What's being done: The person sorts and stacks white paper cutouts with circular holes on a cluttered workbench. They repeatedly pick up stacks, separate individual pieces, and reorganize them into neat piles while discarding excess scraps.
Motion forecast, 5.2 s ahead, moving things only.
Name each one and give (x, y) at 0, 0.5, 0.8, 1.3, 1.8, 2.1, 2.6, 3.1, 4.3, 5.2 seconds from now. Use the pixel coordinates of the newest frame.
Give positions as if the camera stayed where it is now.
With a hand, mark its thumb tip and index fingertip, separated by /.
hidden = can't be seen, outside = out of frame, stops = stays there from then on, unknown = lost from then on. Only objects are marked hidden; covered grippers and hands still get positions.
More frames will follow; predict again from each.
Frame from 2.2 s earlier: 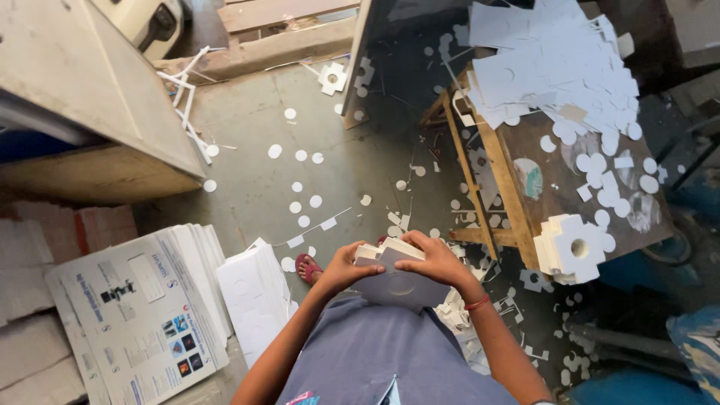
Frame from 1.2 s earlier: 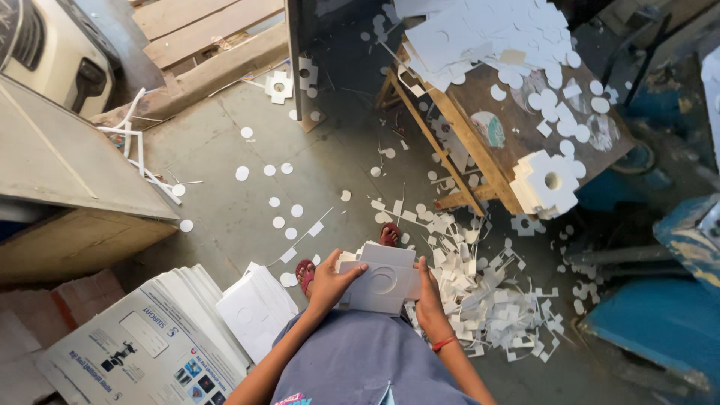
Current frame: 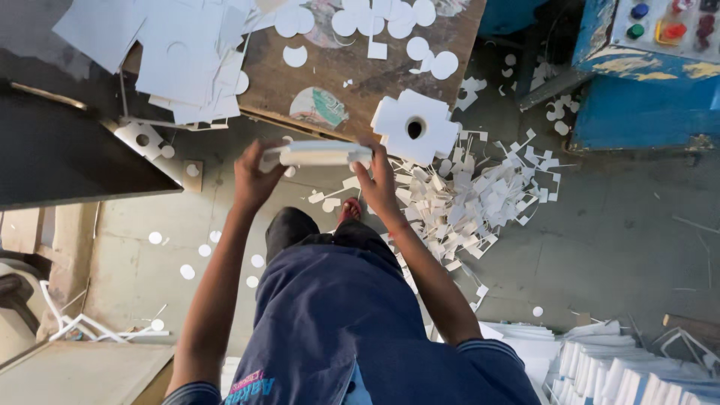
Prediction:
thick stack of white cross-shaped cutouts: (318, 154) (316, 106) (313, 115) (311, 110) (311, 108) (312, 106) (310, 109) (301, 111) (311, 77) (331, 45)
left hand: (289, 163)/(281, 141) (298, 116)/(293, 89) (289, 117)/(294, 100) (288, 114)/(294, 96) (295, 113)/(294, 92) (301, 107)/(294, 87) (294, 127)/(292, 106) (282, 130)/(279, 102) (300, 82)/(293, 47) (319, 58)/(306, 21)
right hand: (353, 157)/(360, 134) (337, 106)/(354, 70) (328, 124)/(338, 98) (332, 121)/(339, 96) (328, 120)/(340, 96) (325, 117)/(339, 96) (308, 120)/(345, 82) (297, 120)/(335, 101) (315, 92)/(331, 76) (336, 52)/(369, 49)

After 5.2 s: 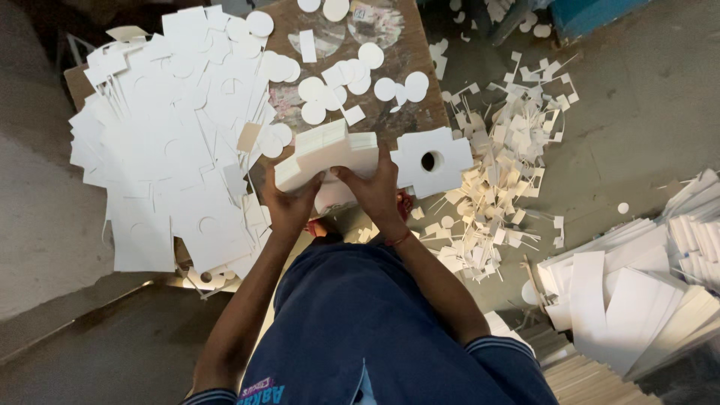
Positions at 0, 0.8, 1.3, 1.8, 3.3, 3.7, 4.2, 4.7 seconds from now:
thick stack of white cross-shaped cutouts: (326, 160) (324, 135) (315, 177) (314, 186) (377, 95) (423, 129) (447, 150) (437, 205)
left hand: (322, 174)/(295, 155) (317, 138)/(294, 129) (313, 164)/(292, 163) (306, 189)/(292, 178) (373, 105)/(351, 94) (428, 127)/(413, 107) (400, 119)/(393, 111) (434, 164)/(439, 161)
right hand: (335, 165)/(357, 141) (340, 144)/(362, 107) (318, 175)/(327, 168) (326, 179)/(327, 162) (383, 107)/(437, 71) (446, 135)/(461, 106) (485, 157)/(484, 136) (483, 205)/(474, 180)

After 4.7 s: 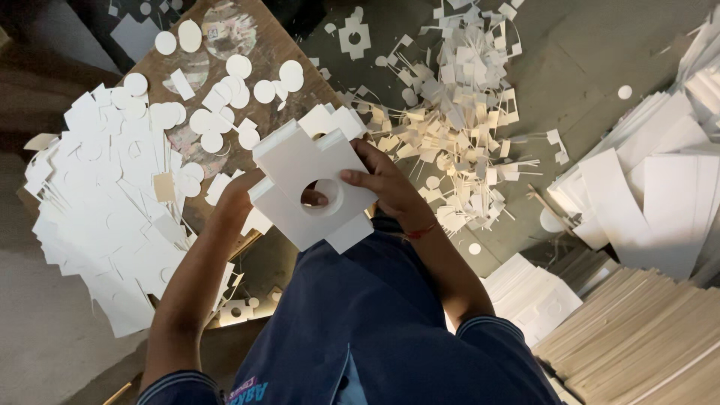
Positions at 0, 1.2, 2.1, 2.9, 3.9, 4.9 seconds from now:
thick stack of white cross-shaped cutouts: (317, 189) (314, 206) (334, 216) (388, 108) (322, 138) (322, 138)
thin stack of white cross-shaped cutouts: (228, 197) (228, 197) (228, 197) (228, 197) (238, 202) (213, 194)
small stack of white paper discs: hidden (316, 207) (349, 224) (256, 148) stops
left hand: (285, 153)/(296, 147) (319, 188)/(331, 182) (303, 185)/(317, 179) (228, 204)/(240, 201) (233, 218)/(228, 220) (227, 201)/(205, 195)
right hand: (344, 174)/(337, 151) (346, 195)/(348, 181) (370, 208)/(359, 180) (408, 129)/(415, 115) (269, 196)/(277, 177) (235, 195)/(239, 178)

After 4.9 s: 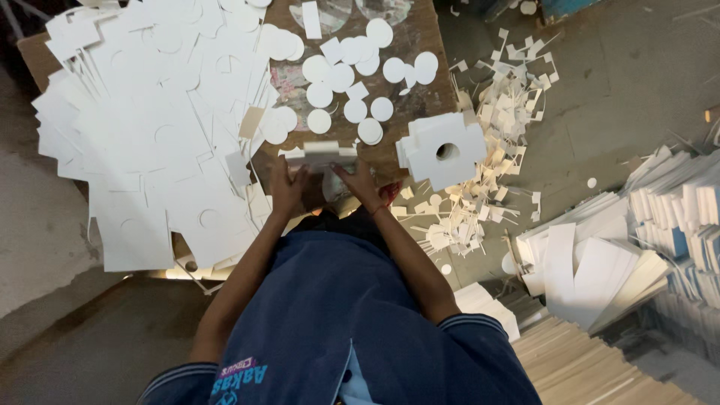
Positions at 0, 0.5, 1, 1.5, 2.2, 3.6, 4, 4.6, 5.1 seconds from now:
thin stack of white cross-shaped cutouts: (318, 156) (351, 150) (394, 152) (415, 130) (401, 148) (446, 231) (484, 164) (455, 149) (455, 149)
left hand: (307, 163)/(285, 149) (341, 164)/(334, 148) (373, 161)/(362, 149) (388, 138)/(377, 131) (370, 176)/(354, 145) (361, 172)/(359, 171) (326, 230)/(306, 206) (380, 186)/(371, 176) (401, 173)/(382, 159)
right hand: (326, 163)/(334, 147) (361, 153)/(366, 128) (399, 152)/(407, 121) (418, 128)/(425, 111) (402, 141)/(406, 110) (442, 205)/(465, 193) (488, 171)/(487, 163) (446, 195)/(443, 198) (427, 159)/(432, 148)

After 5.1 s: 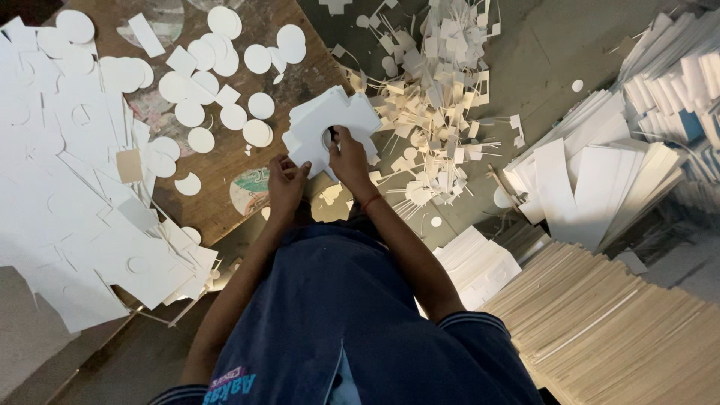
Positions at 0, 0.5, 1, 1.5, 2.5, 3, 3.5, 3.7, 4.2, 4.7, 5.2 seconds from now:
thick stack of white cross-shaped cutouts: (331, 135) (331, 135) (331, 135) (331, 135) (330, 133) (326, 153) (246, 194) (216, 181) (204, 173) (215, 180) (220, 187)
thin stack of white cross-shaped cutouts: (333, 132) (333, 132) (333, 132) (333, 132) (328, 130) (327, 152) hidden hidden hidden hidden hidden
left hand: (307, 163)/(286, 153) (337, 185)/(323, 131) (342, 175)/(324, 116) (344, 179)/(329, 117) (298, 126)/(286, 123) (316, 160)/(290, 140) (254, 220)/(206, 197) (232, 215)/(184, 180) (240, 205)/(186, 166) (234, 190)/(196, 164) (250, 213)/(202, 173)
right hand: (329, 140)/(333, 126) (323, 129)/(331, 124) (332, 130)/(334, 127) (432, 106)/(440, 100) (348, 81)/(342, 83) (342, 123)/(341, 111) (305, 199)/(288, 146) (283, 187)/(252, 138) (248, 192)/(239, 130) (252, 178)/(242, 138) (261, 167)/(246, 143)

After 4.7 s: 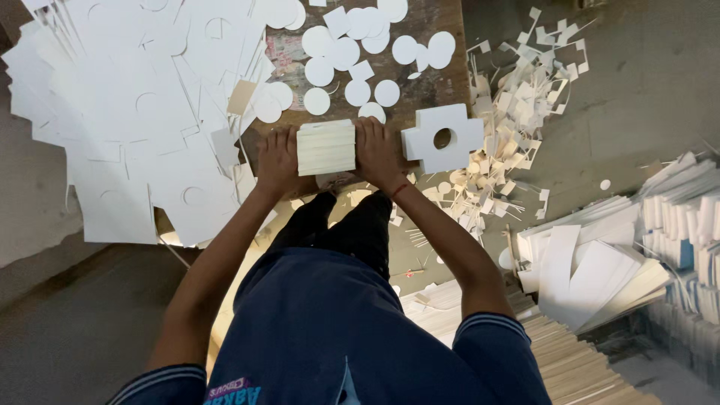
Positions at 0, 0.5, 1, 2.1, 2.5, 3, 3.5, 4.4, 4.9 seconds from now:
thick stack of white cross-shaped cutouts: (326, 147) (329, 155) (330, 153) outside outside outside stops
stack of white cutouts with round hole: (443, 138) (443, 138) (443, 138) (443, 138) (443, 138) (443, 138) (441, 146) (436, 137) outside
left hand: (316, 162)/(294, 123) (323, 190)/(301, 134) (317, 179)/(305, 130) outside outside (371, 28)/(361, 44) (411, 157)/(391, 146) (390, 154)/(383, 137) outside
right hand: (340, 158)/(355, 117) (358, 151)/(358, 124) (344, 168)/(357, 125) outside outside (506, 27)/(499, 47) (457, 148)/(464, 139) (454, 154)/(460, 129) outside

